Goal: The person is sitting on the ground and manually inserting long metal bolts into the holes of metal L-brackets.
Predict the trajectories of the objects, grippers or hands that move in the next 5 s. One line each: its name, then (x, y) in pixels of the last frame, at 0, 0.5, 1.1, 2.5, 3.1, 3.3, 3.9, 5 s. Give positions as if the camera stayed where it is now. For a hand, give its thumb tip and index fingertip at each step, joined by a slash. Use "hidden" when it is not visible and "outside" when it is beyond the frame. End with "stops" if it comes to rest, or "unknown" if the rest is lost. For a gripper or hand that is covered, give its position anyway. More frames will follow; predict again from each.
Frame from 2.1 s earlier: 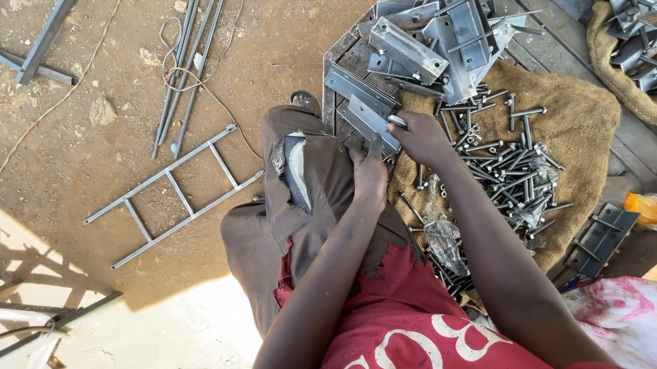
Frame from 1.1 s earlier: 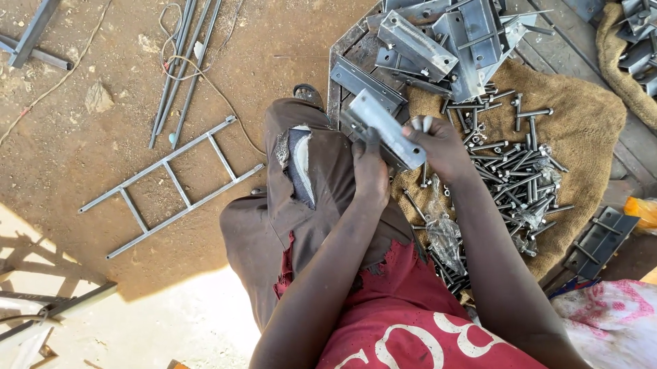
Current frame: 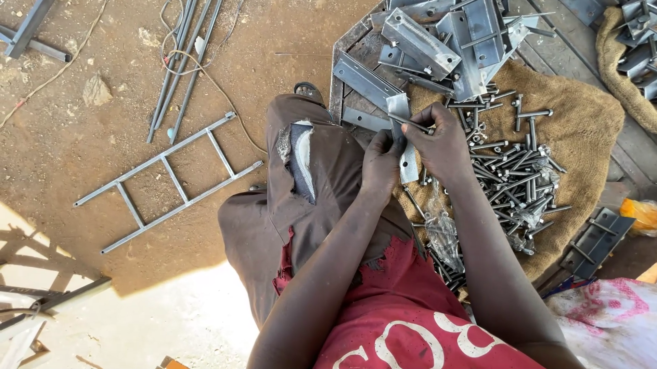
steel L-bracket: (403, 138) (414, 165) (395, 129) (396, 133) (408, 105) (440, 28) (446, 25) (446, 25)
pair of long steel bolts: (413, 124) (385, 145) (427, 159) (401, 140) (411, 113) (435, 36) hidden hidden
left hand: (407, 137)/(406, 141) (416, 147)/(416, 146) (393, 129)/(395, 136) (394, 134)/(395, 132) (390, 124)/(401, 129) (392, 128)/(400, 133) stops
right hand: (406, 128)/(415, 126) (390, 107)/(403, 106) (427, 161)/(429, 158) (418, 142)/(426, 136) (416, 131)/(428, 98) (447, 63)/outside (495, 76)/(497, 74) (430, 145)/(440, 141)

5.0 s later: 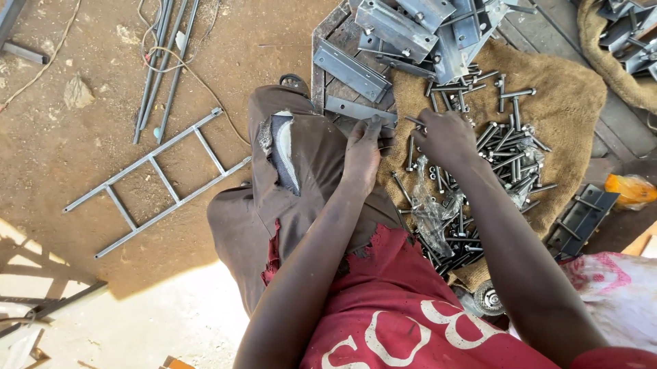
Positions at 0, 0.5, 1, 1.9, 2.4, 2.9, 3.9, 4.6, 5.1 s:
steel L-bracket: (360, 112) (360, 112) (360, 112) (364, 111) (371, 132) (384, 157) (367, 139) (371, 130) outside
pair of long steel bolts: (416, 122) (408, 138) (412, 143) (413, 110) (404, 106) (368, 125) (404, 146) (395, 128) hidden
left hand: (377, 117)/(384, 125) (375, 114)/(381, 124) (369, 114)/(380, 121) (359, 109)/(357, 114) (382, 119)/(381, 116) (400, 135)/(399, 123) (387, 126)/(389, 133) (388, 121)/(391, 128) (387, 120)/(392, 130)
right hand: (416, 133)/(425, 128) (399, 154)/(414, 147) (405, 162)/(425, 152) (395, 121)/(399, 128) (400, 111)/(403, 105) (377, 104)/(399, 90) (417, 145)/(416, 144) (384, 149)/(406, 121) (442, 5)/outside

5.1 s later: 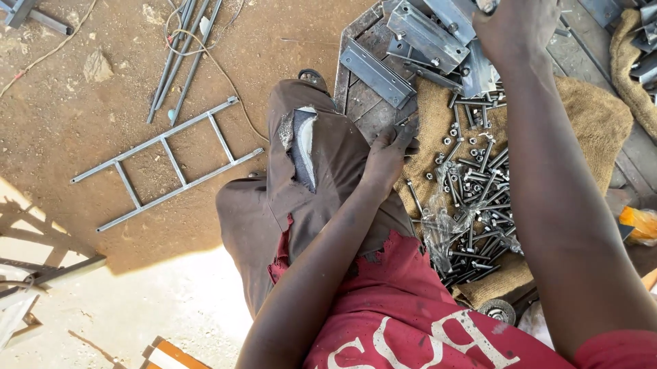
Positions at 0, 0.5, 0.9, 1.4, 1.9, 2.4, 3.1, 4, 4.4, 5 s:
steel L-bracket: (377, 74) (377, 74) (373, 91) (377, 99) (368, 112) (396, 107) (406, 129) (403, 131) (405, 130) (409, 134)
steel L-bracket: hidden hidden hidden (374, 106) (368, 109) (360, 112) stops
pair of long steel bolts: hidden hidden hidden hidden hidden hidden (484, 115) (475, 117) (483, 114) (423, 115)
left hand: (410, 125)/(414, 135) (400, 128)/(406, 133) (407, 125)/(411, 132) (402, 120)/(400, 131) (393, 118)/(399, 129) (396, 112)/(390, 115) (403, 127)/(401, 134) (411, 128)/(407, 129) (413, 133)/(402, 123) (413, 136)/(397, 125)
right hand: (476, 14)/outside (406, 78)/(409, 74) (401, 111)/(406, 108) (410, 103)/(414, 107) (385, 120)/(385, 111) (401, 134)/(408, 115) (474, 123)/(483, 124) (465, 126)/(476, 122) (474, 121)/(477, 124) (428, 114)/(428, 112)

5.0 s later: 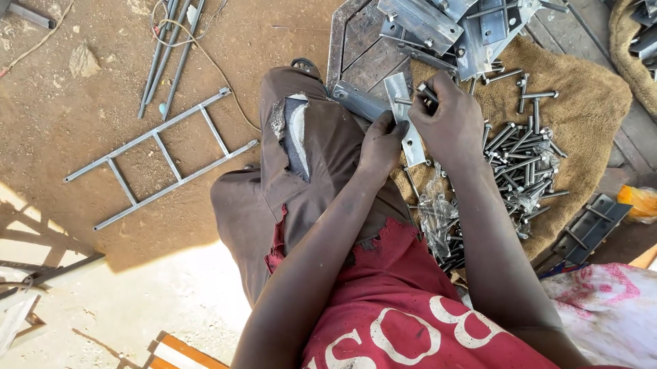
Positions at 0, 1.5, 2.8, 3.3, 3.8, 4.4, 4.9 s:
steel L-bracket: (406, 119) (399, 112) (388, 54) stops
steel L-bracket: (360, 101) (360, 101) (364, 98) (390, 89) (395, 114) (390, 116) (397, 114)
pair of long steel bolts: (420, 97) (406, 120) (384, 59) stops
pair of long steel bolts: hidden hidden hidden hidden hidden (469, 103) (425, 106)
left hand: (411, 121)/(395, 111) (390, 112)/(393, 113) (373, 99)/(379, 111) (381, 99)/(379, 104) (403, 108)/(401, 107) (400, 110)/(399, 107) (403, 118)/(400, 108)
right hand: (425, 97)/(424, 95) (415, 142)/(413, 130) (393, 128)/(388, 95) (399, 107)/(407, 92) (455, 130)/(461, 119) (461, 115)/(473, 115) (434, 108)/(433, 103)

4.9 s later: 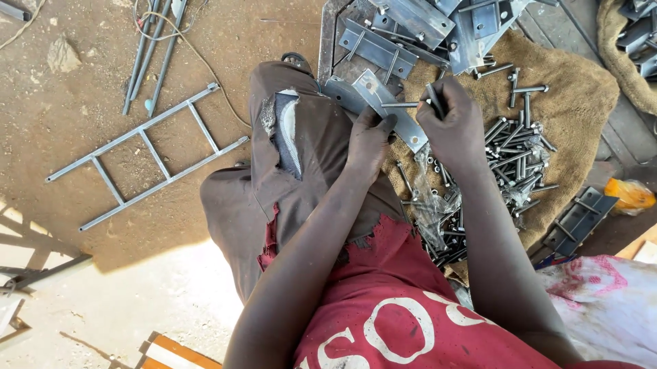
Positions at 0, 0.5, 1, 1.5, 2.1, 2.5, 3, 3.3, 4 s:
steel L-bracket: (390, 111) (388, 111) (405, 119) (383, 111) (387, 113) (395, 116) (466, 32) (488, 4) outside
pair of long steel bolts: (419, 103) (435, 92) (436, 86) (417, 130) (399, 110) (405, 112) (457, 39) hidden hidden
left hand: (396, 115)/(393, 105) (371, 94)/(386, 109) (389, 103)/(404, 114) (362, 97)/(377, 107) (366, 96)/(380, 107) (377, 94)/(389, 111) (378, 98)/(403, 109) (384, 97)/(403, 109) (380, 94)/(399, 107)
right hand: (427, 104)/(426, 99) (443, 92)/(442, 88) (424, 89)/(425, 92) (414, 135)/(415, 128) (395, 139)/(400, 112) (400, 125)/(409, 101) (485, 26)/(479, 8) outside (440, 116)/(451, 114)

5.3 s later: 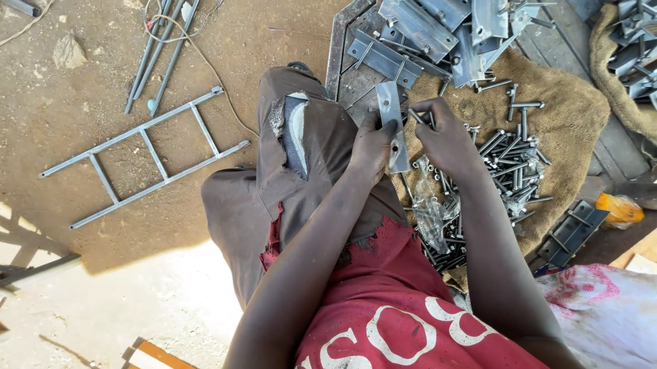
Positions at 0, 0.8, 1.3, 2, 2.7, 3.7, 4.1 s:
steel L-bracket: (392, 127) (406, 133) (411, 130) (401, 118) (394, 108) hidden hidden
pair of long steel bolts: (421, 119) (399, 107) (415, 110) (465, 133) (402, 120) hidden hidden
left hand: (401, 117)/(395, 113) (405, 126)/(404, 124) (401, 128)/(402, 123) (391, 117)/(387, 114) (388, 119)/(386, 121) (383, 111)/(383, 113) (382, 108)/(383, 112)
right hand: (420, 126)/(415, 108) (404, 110)/(410, 85) (431, 111)/(429, 106) (466, 89)/(460, 92) (394, 144)/(404, 130) (465, 103)/(475, 116) (469, 140)/(482, 139)

